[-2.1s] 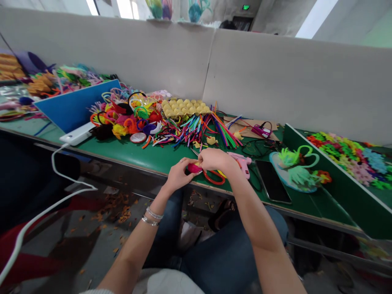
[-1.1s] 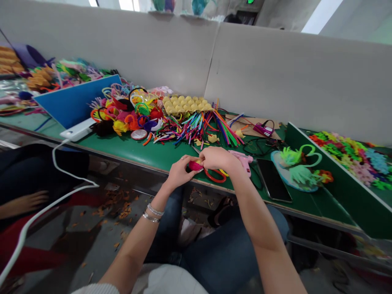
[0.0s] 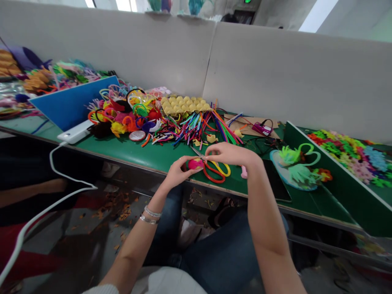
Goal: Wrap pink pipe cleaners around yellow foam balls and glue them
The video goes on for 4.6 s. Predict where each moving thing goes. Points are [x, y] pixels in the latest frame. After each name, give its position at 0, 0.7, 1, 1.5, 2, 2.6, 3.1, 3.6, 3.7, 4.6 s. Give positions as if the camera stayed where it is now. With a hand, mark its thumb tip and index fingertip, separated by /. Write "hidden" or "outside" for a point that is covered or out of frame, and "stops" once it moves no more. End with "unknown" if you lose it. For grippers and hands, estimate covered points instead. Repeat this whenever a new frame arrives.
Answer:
pink hot glue gun: [244, 171] [240, 157] [245, 158] [243, 142] [233, 145] [240, 141] [230, 146] [227, 149] stops
left hand: [198, 169]/[197, 158] [192, 156]/[204, 154] [191, 157]/[199, 153] [189, 160]/[198, 155] [194, 165]/[195, 151] [195, 181]/[192, 160] [196, 167]/[190, 153] [198, 170]/[190, 154] [198, 170]/[189, 154] [200, 171]/[189, 158]
right hand: [206, 158]/[208, 161] [236, 163]/[251, 155] [242, 163]/[258, 157] [237, 150]/[256, 143] [225, 154]/[245, 143] [231, 151]/[253, 146] [222, 157]/[241, 149] [220, 159]/[237, 150] stops

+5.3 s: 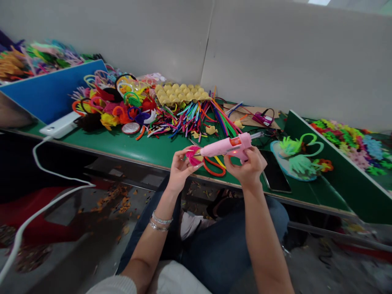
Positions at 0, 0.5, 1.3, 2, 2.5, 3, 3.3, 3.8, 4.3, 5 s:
yellow foam ball wrapped in pink pipe cleaner: [194, 156] [194, 157] [195, 160] [197, 163] stops
pink hot glue gun: [231, 146] [233, 141] [239, 149] [244, 154] stops
left hand: [199, 167]/[188, 153] [198, 167]/[188, 153] [188, 155]/[194, 152] [191, 157]/[196, 154] [190, 158]/[194, 154] [192, 158]/[195, 156] [193, 160]/[194, 155] [200, 165]/[194, 154] [198, 167]/[192, 155] [199, 168]/[197, 159]
right hand: [224, 154]/[238, 152] [226, 152]/[242, 144] [235, 151]/[245, 148] [210, 158]/[206, 152] [208, 158]/[204, 152] [209, 158]/[205, 154] [210, 158]/[204, 153] [211, 158]/[205, 152] [210, 159]/[203, 152] [212, 159]/[206, 156]

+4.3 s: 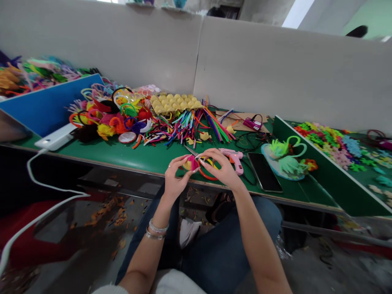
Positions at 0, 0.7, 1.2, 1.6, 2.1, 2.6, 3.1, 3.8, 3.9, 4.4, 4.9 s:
right hand: [203, 164]/[197, 157] [205, 164]/[200, 161] [206, 164]/[198, 159] [211, 160]/[205, 154] [203, 166]/[199, 152] [202, 167]/[198, 155] [201, 169]/[197, 153] [200, 169]/[196, 157] stops

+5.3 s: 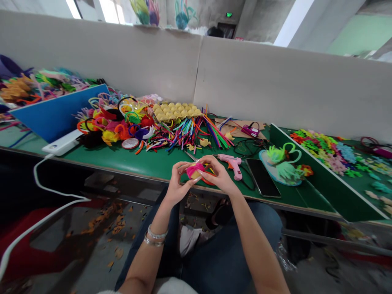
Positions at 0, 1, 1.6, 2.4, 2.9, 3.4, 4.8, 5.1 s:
yellow foam ball wrapped in pink pipe cleaner: [195, 171] [194, 169] [194, 169] [181, 159] [184, 161] [193, 165] [196, 161] [199, 159]
left hand: [196, 179]/[187, 164] [194, 177]/[188, 164] [196, 177]/[190, 163] [178, 153]/[180, 153] [181, 153]/[184, 154] [189, 156]/[190, 158] [192, 168]/[189, 151] [199, 168]/[192, 148]
right hand: [200, 173]/[199, 163] [199, 172]/[197, 163] [198, 169]/[196, 162] [197, 166]/[195, 157] [189, 173]/[192, 154] [187, 171]/[191, 152] [196, 166]/[195, 151] [202, 166]/[198, 149]

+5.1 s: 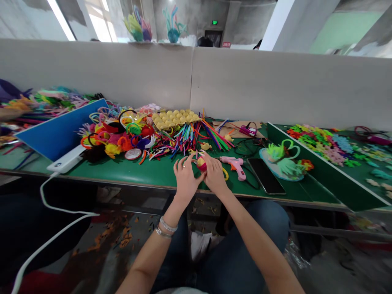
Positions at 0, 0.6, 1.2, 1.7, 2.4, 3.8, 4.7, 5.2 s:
left hand: [203, 173]/[195, 154] [201, 168]/[190, 155] [200, 167]/[189, 154] [205, 171]/[193, 153] [205, 172]/[193, 156] [199, 176]/[198, 161] [199, 169]/[197, 160] [191, 170]/[190, 156]
right hand: [206, 170]/[201, 155] [202, 171]/[199, 154] [198, 172]/[203, 151] [201, 169]/[204, 156] [198, 171]/[201, 156] [200, 175]/[201, 163] [212, 160]/[203, 155] [198, 173]/[200, 159]

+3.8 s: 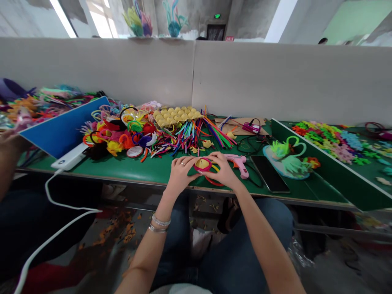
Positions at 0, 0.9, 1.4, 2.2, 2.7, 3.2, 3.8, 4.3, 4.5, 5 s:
yellow foam ball wrapped in pink pipe cleaner: [203, 164] [199, 162] [197, 161] [199, 161] [199, 164] [195, 161] [201, 161] [186, 160] [185, 161] [190, 160]
left hand: [201, 174]/[200, 159] [201, 166]/[198, 158] [193, 167]/[191, 154] [198, 170]/[197, 153] [200, 174]/[191, 148] [194, 166]/[194, 145] [208, 170]/[201, 153] [171, 161]/[193, 153] [168, 159]/[194, 155] [190, 170]/[190, 154]
right hand: [201, 173]/[203, 160] [213, 158]/[204, 153] [200, 171]/[201, 156] [200, 170]/[204, 158] [199, 174]/[207, 152] [199, 174]/[204, 150] [205, 168]/[204, 157] [211, 165]/[214, 154] [210, 165]/[210, 155] [209, 165]/[203, 156]

